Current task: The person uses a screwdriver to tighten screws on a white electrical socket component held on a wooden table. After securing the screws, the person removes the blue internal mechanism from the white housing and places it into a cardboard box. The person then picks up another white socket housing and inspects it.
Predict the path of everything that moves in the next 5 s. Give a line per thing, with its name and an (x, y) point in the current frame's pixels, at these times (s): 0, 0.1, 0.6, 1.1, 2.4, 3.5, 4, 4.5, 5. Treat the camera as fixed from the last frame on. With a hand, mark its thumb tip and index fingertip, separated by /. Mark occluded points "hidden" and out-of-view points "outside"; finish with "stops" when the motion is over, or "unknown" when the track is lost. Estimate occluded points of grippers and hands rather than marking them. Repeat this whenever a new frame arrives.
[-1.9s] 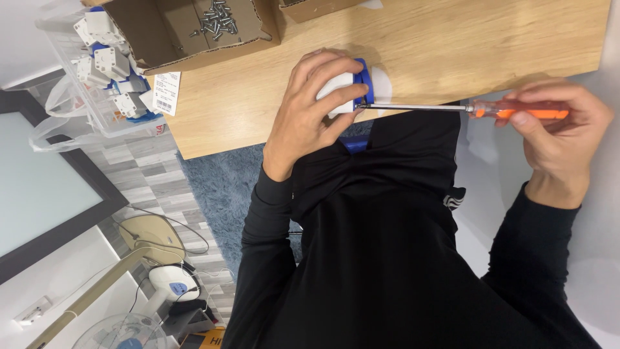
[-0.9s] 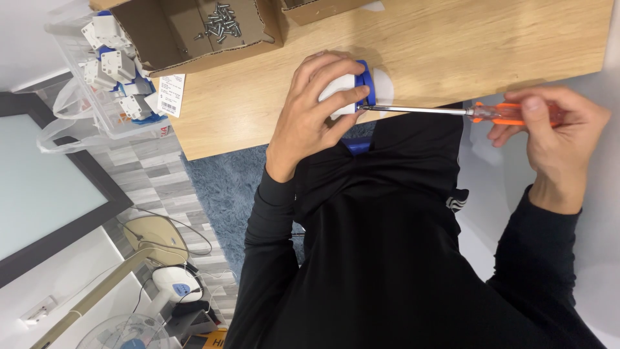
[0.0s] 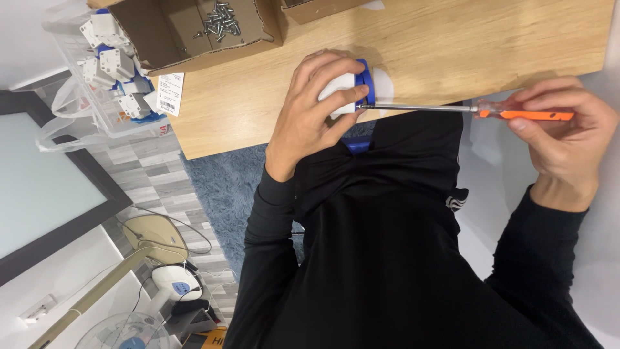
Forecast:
orange-handled screwdriver: (471, 109) (471, 108) (472, 107) (473, 109) (476, 110) (489, 65) (464, 56) (448, 46) (448, 48)
blue socket mechanism with flip lid: (365, 85) (364, 86) (364, 85) (365, 86) (362, 86) (359, 91) (360, 90) (350, 99) (350, 94)
small metal screw: (360, 107) (360, 107) (360, 106) (361, 105) (361, 107) (195, 23) hidden hidden hidden
left hand: (365, 101)/(365, 90) (366, 103)/(365, 90) (358, 106)/(364, 93) (358, 106)/(364, 93) (360, 105)/(362, 97) (193, 15)/(182, 29) (364, 110)/(369, 57) (368, 122)/(370, 81) (368, 121)/(362, 80)
right hand: (506, 121)/(530, 107) (503, 120)/(530, 104) (510, 121)/(538, 99) (521, 118)/(527, 103) (515, 124)/(529, 117) (526, 84)/(545, 79) (498, 65)/(522, 40) (483, 53)/(496, 42) (474, 52)/(492, 40)

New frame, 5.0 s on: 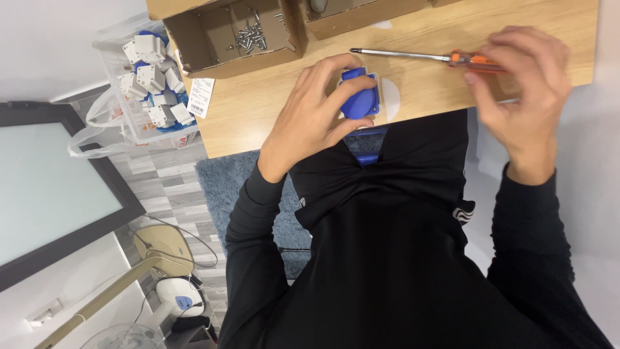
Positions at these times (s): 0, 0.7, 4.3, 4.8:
blue socket mechanism with flip lid: (359, 95) (378, 128) (310, 143) (313, 142)
left hand: (375, 120)/(370, 83) (384, 152)/(385, 117) (319, 174)/(306, 120) (325, 176)/(305, 127)
right hand: (469, 63)/(484, 52) (389, 101)/(388, 100) unknown

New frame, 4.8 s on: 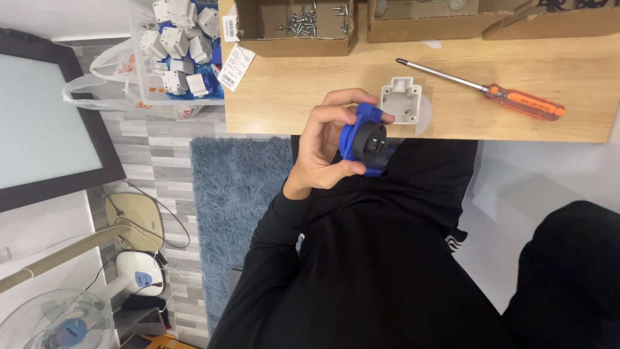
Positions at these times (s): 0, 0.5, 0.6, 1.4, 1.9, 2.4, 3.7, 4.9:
orange-handled screwdriver: (481, 88) (481, 88) (481, 88) (481, 90) (484, 99) (445, 151) (448, 150) (438, 153)
blue socket mechanism with flip lid: (363, 137) (361, 140) (360, 140) (352, 124) (350, 117) (353, 127) (343, 118) (343, 118)
left hand: (365, 172)/(357, 121) (365, 173)/(346, 124) (364, 173)/(345, 120) (353, 146)/(336, 115) (335, 132)/(342, 103) (334, 114)/(358, 114) (334, 103)/(355, 106) (334, 103)/(355, 106)

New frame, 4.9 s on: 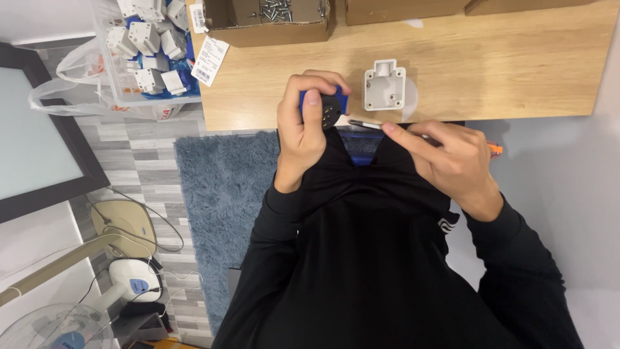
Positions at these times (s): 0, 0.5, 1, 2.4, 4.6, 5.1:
orange-handled screwdriver: (426, 137) (420, 139) (421, 147) (464, 56) (518, 44) (518, 44)
blue socket mechanism with flip lid: (325, 107) (340, 112) (353, 118) (274, 125) outside outside
left hand: (314, 91)/(337, 93) (333, 94)/(353, 99) (344, 101)/(364, 106) (263, 129)/(284, 109) unknown
right hand: (411, 130)/(388, 130) (410, 129)/(384, 130) (408, 138)/(383, 138) (460, 49)/(463, 49) unknown

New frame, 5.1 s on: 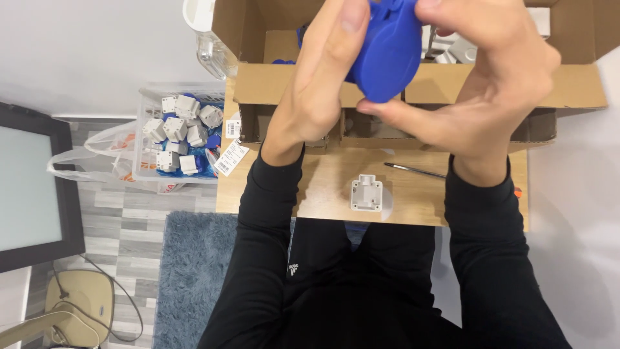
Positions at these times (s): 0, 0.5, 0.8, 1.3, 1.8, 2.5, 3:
blue socket mechanism with flip lid: (387, 50) (403, 40) (406, 38) (408, 28) (405, 30) (337, 25) (321, 36)
left hand: (356, 8)/(391, 23) (422, 85)/outside (431, 96)/outside (413, 68)/outside (394, 69)/outside (365, 42)/outside (339, 48)/outside
right hand: (354, 97)/(430, 11) (477, 58)/outside (438, 35)/(456, 4) (437, 47)/outside (427, 55)/(466, 6) (431, 45)/(460, 16) (457, 41)/(479, 12)

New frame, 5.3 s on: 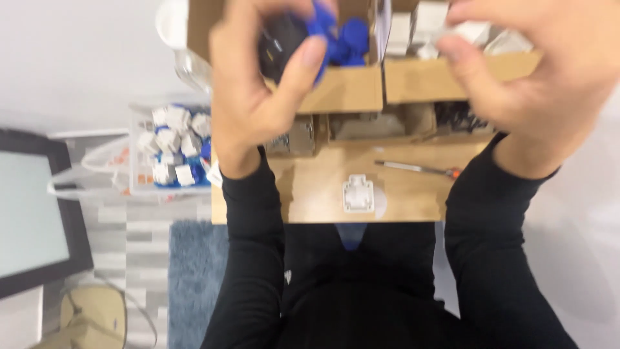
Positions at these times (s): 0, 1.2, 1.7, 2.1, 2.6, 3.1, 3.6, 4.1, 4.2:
white socket housing: (358, 195) (358, 195) (361, 183) (355, 182) (428, 54) (442, 57) (441, 53) (434, 50) (431, 50)
blue socket mechanism with flip lid: (295, 45) outside (308, 14) stops
left hand: (317, 37)/(312, 19) (338, 26)/outside (325, 6)/outside (344, 12)/outside (423, 110)/outside (410, 106)/outside (388, 97)/outside (384, 100)/outside (390, 104)/outside
right hand: (448, 16)/(456, 16) (370, 117)/(372, 85) (371, 201)/(349, 167) (365, 205)/(344, 167) (390, 96)/(464, 6) (402, 92)/(486, 26) (393, 104)/(495, 37) (405, 98)/(494, 38) (406, 94)/(499, 36)

